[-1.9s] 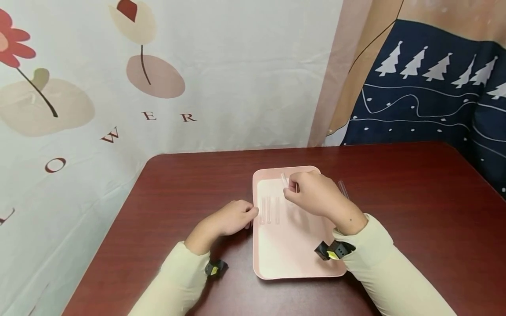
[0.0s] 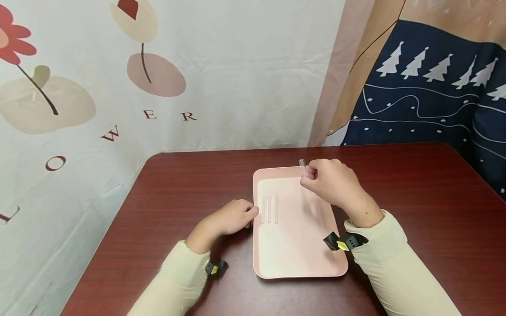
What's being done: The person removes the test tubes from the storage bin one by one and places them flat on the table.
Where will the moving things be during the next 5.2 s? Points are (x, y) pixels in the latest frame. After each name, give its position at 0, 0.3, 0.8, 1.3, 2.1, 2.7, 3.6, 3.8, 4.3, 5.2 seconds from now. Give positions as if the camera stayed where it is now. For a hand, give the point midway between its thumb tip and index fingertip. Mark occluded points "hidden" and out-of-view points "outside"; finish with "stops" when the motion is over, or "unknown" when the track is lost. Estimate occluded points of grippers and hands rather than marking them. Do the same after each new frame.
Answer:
clear test tube: (305, 171) (306, 171) (311, 168) (310, 169) (327, 178) (339, 183) (346, 187) (345, 188) stops
right hand: (304, 182) (305, 182) (310, 179) (307, 179) (325, 185) (335, 189) (343, 191) (342, 193) (339, 194) (338, 195)

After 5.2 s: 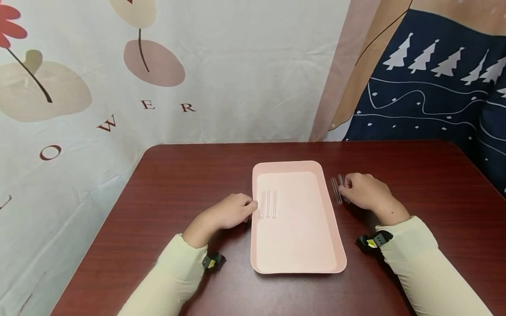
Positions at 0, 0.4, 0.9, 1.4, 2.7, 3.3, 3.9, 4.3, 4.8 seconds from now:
right hand: (339, 192) (338, 191) (337, 189) (331, 188) (306, 185) (282, 186) (269, 188) (266, 189) (269, 194)

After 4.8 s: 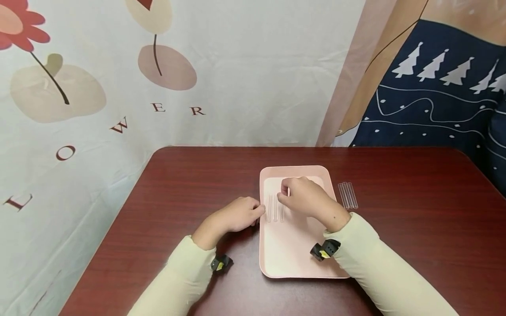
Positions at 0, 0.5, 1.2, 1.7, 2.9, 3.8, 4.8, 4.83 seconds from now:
right hand: (277, 197) (278, 201) (278, 204) stops

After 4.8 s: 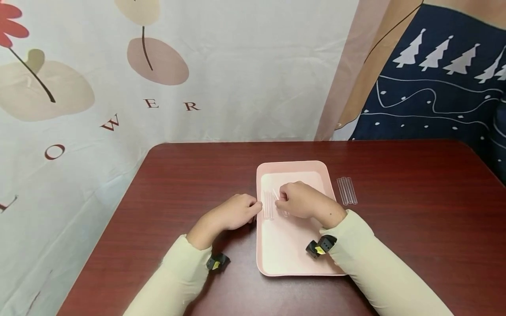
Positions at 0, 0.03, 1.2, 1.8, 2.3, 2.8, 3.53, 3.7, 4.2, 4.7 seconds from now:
clear test tube: (280, 203) (280, 203) (285, 187) (289, 183) (291, 180) (294, 176) (296, 173) (298, 173) (299, 171) (303, 169)
right hand: (276, 205) (276, 204) (281, 194) (286, 189) (288, 186) (291, 183) (293, 181) (294, 180) (296, 179) (300, 175)

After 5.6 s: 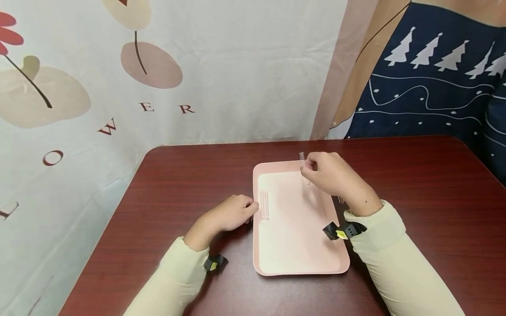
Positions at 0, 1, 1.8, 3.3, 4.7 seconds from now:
clear test tube: (304, 167) (314, 163) (328, 167) (344, 170) (350, 172)
right hand: (301, 170) (310, 168) (323, 171) (339, 174) (345, 175)

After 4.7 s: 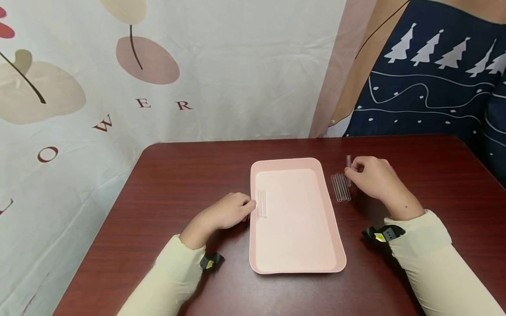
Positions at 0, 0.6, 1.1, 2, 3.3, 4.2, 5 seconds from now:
clear test tube: (349, 170) (351, 172) (353, 173) (351, 180) (351, 184) (352, 184) (355, 187)
right hand: (344, 173) (347, 174) (348, 177) (345, 184) (345, 187) (346, 184) (345, 177)

